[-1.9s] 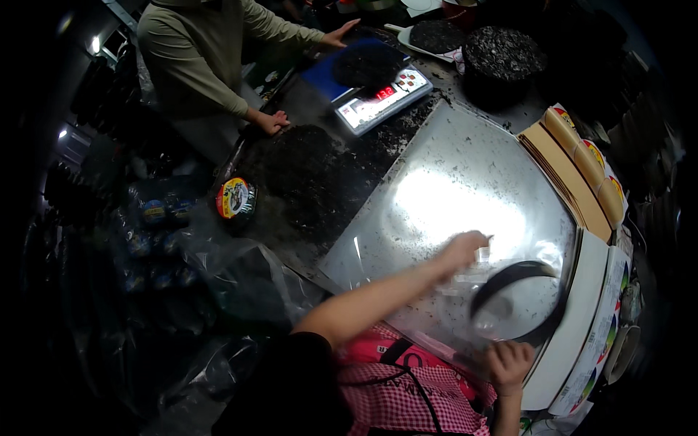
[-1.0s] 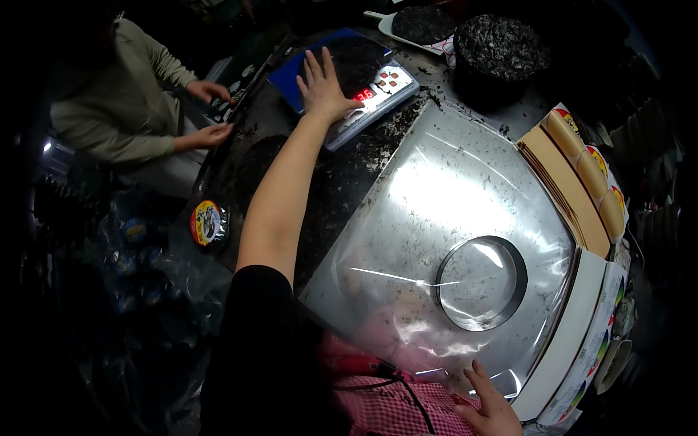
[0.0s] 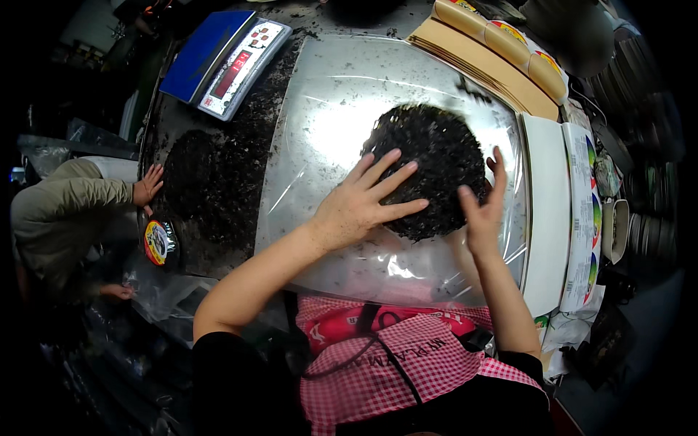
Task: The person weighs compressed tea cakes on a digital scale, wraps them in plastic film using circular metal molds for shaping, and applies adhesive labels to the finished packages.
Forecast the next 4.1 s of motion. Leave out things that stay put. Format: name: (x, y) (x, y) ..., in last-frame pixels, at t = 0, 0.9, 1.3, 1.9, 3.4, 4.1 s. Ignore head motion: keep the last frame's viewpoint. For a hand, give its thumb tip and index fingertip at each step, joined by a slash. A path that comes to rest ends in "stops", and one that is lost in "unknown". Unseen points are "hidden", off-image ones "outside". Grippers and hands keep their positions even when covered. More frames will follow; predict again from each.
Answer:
round dark tea cake: (424, 171) (423, 179) (408, 189) (408, 189) (405, 183) (393, 174)
clear plastic film sheet: (404, 185) (404, 185) (409, 182) (392, 179) (410, 182) (393, 174)
left hand: (384, 218)/(421, 199) (409, 198)/(414, 166) (401, 228)/(394, 202) (393, 297)/(395, 272) (414, 210)/(404, 159) (398, 180)/(401, 149)
right hand: (463, 189)/(488, 151) (506, 129)/(501, 101) (452, 276)/(451, 268) (398, 212)/(412, 189) (418, 183)/(418, 176) (558, 273)/(566, 270)

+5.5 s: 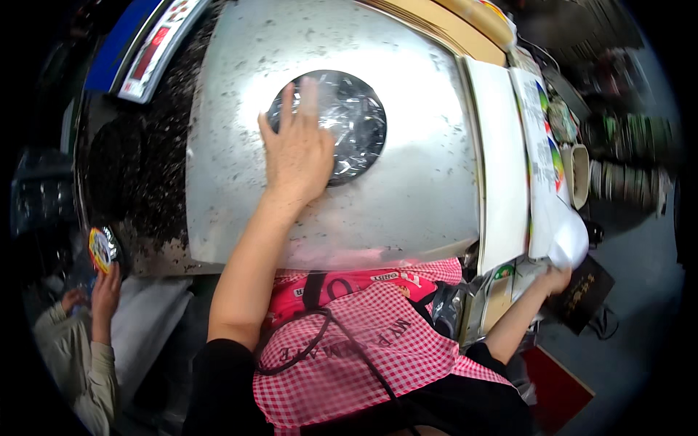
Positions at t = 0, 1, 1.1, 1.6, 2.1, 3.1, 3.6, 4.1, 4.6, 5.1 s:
round dark tea cake: (326, 128) (335, 126) (337, 130) (266, 70) (273, 63) (273, 63) (273, 63) (273, 63) (89, 65) hidden
clear plastic film sheet: (326, 128) (336, 126) (337, 130) (266, 71) (273, 63) (273, 63) (273, 63) (273, 63) (89, 65) hidden
white printed round label: (565, 234) (336, 122) (336, 127) hidden hidden hidden hidden hidden hidden hidden
red and yellow round label: hidden hidden hidden hidden (453, 1) hidden hidden (296, 38) (90, 65) hidden
round dark tea cake: (118, 158) (118, 158) (118, 158) (118, 158) (118, 158) (118, 158) (118, 158) (118, 158) (118, 158) (72, 164)
left hand: (320, 131)/(310, 84) (292, 115)/(283, 97) (278, 110)/(283, 104) (263, 114)/(281, 83) (265, 137)/(275, 95) (303, 114)/(300, 70) (288, 118)/(300, 81) (289, 119)/(292, 70) (135, 82)/(82, 80) (73, 194)/(60, 192)
right hand: (560, 263)/(561, 258) (312, 190)/(304, 159) (318, 204)/(309, 182) (419, 92)/(432, 63) (463, 23)/(467, 27) (436, 19)/(436, 8) (451, 31)/(458, 15) (325, 74)/(304, 26) (328, 88)/(311, 21) (392, 195)/(370, 163)

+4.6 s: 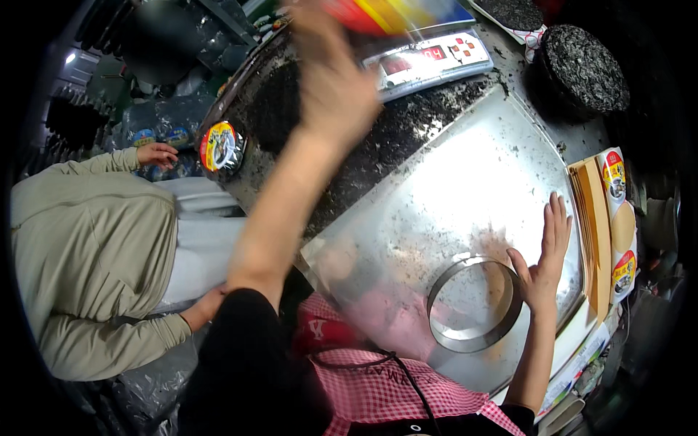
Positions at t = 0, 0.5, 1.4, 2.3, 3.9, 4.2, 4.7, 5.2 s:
wrapped, labeled tea cake: (222, 148) (222, 148) (210, 141) hidden hidden hidden hidden hidden
round dark tea cake: (278, 104) (261, 54) (358, 27) (336, 9) (371, 17) (385, 12) stops
round dark tea cake: hidden hidden hidden hidden (304, 99) (308, 93) (223, 47) (549, 91)
left hand: (394, 79)/(357, 20) (242, 82)/(229, 64) (224, 149)/(200, 143) (328, 8)/outside (320, 158)/(315, 112) (291, 129)/(308, 96) (208, 74)/(207, 67) (425, 73)/(428, 38)
right hand: (507, 249)/(547, 203) (466, 342)/(478, 316) (470, 328)/(468, 310) (574, 103)/(573, 66) (394, 54)/(382, 11) (513, 68)/(506, 24) (426, 49)/outside (570, 140)/(564, 131)

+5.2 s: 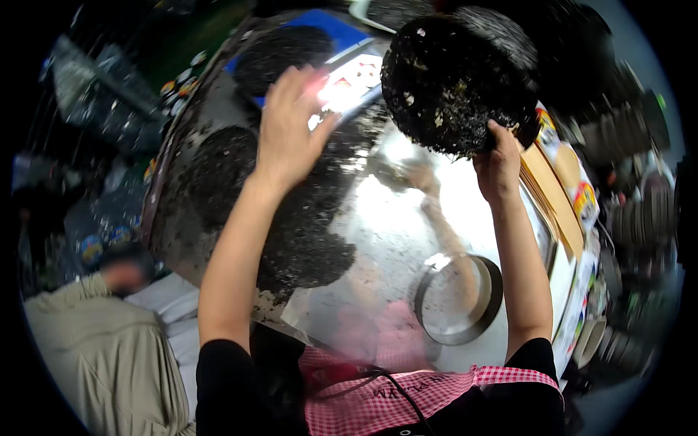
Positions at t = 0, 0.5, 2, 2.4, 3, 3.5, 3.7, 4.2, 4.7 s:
round dark tea cake: (458, 87) (482, 185) (482, 185) (465, 168) (500, 227) (468, 266) (464, 259) (476, 265) (477, 279)
clear plastic film sheet: hidden (438, 289) (467, 311) (472, 299) stops
left hand: (333, 112)/(327, 75) (439, 378)/(447, 369) (470, 344)/(483, 318) (448, 192)/(456, 160) (443, 224)/(491, 215) (439, 274)/(463, 226) (426, 269)/(453, 227) (450, 263)/(481, 239) (399, 333)/(419, 313)
right hand: (490, 120)/(481, 114) (489, 247)/(493, 224) (462, 332)/(504, 329) (485, 339)/(473, 321) (509, 307)/(519, 280) (470, 282)/(486, 240) (470, 281)/(473, 247) (448, 374)/(456, 352) (440, 308)/(471, 284)

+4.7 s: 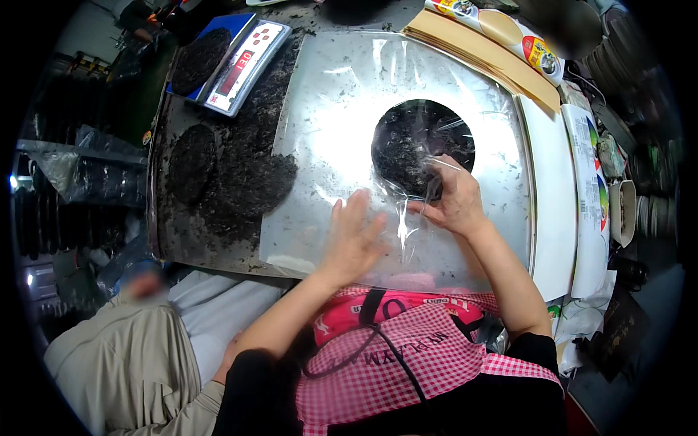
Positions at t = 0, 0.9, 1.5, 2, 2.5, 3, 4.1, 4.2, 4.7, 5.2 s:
clear plastic film sheet: (404, 163) (384, 170) (384, 170) (392, 166) (405, 158) (418, 146) (420, 144) (421, 139) (432, 145) (432, 145)
left hand: (385, 246)/(386, 211) (405, 191)/(369, 143) (415, 193)/(374, 147) (415, 187)/(377, 143) (404, 191)/(363, 145) (397, 169)/(393, 106) (433, 159)/(420, 116) (422, 155)/(427, 123) (436, 157)/(423, 123) (423, 150)/(408, 115)
right hand: (413, 204)/(429, 163) (401, 125)/(400, 122) (400, 134)/(400, 128) (424, 117)/(426, 111) (414, 172)/(429, 144) (414, 170)/(418, 149) (427, 146)/(422, 125) (432, 152)/(439, 128) (577, 220)/(584, 218) (597, 218)/(597, 219)

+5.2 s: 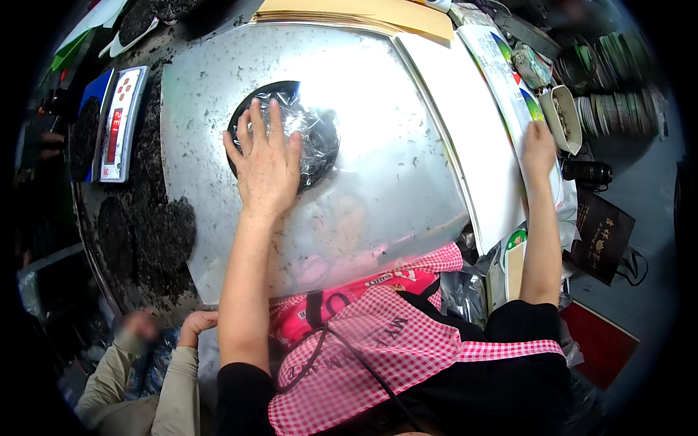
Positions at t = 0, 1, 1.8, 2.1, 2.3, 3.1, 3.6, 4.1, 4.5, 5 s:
metal ring mold: (284, 137) (284, 137) (284, 137) (284, 137) (284, 137) (284, 137) (284, 137) (440, 90) (395, 161) (276, 130)
round dark tea cake: (284, 137) (276, 144) (227, 112) (229, 114) (229, 114) (229, 114) (190, 120) hidden hidden hidden
clear plastic film sheet: (286, 137) (275, 144) (227, 111) (229, 114) (229, 114) (229, 114) (190, 120) hidden hidden hidden
white printed round label: (526, 118) (280, 139) hidden hidden hidden hidden hidden hidden hidden hidden
red and yellow round label: outside outside outside outside outside (225, 20) (168, 113) hidden hidden hidden
clear plastic film sheet: hidden hidden hidden hidden hidden hidden hidden (284, 184) (292, 172) (287, 173)
left hand: (297, 136)/(270, 106) (241, 142)/(233, 116) (232, 163)/(237, 127) (232, 172)/(234, 133) (231, 173)/(230, 132) (241, 162)/(222, 123) (198, 162)/(187, 134) (398, 261)/(392, 251) (369, 225)/(366, 220) (353, 232)/(350, 211)
right hand: (532, 127)/(533, 129) (277, 184)/(262, 146) (435, 11)/(430, 4) (434, 11)/(426, 6) (434, 11)/(429, 6) (286, 66)/(276, 18) (265, 119)/(251, 73) (451, 149)/(445, 137) (405, 230)/(387, 222) (368, 272)/(356, 263)

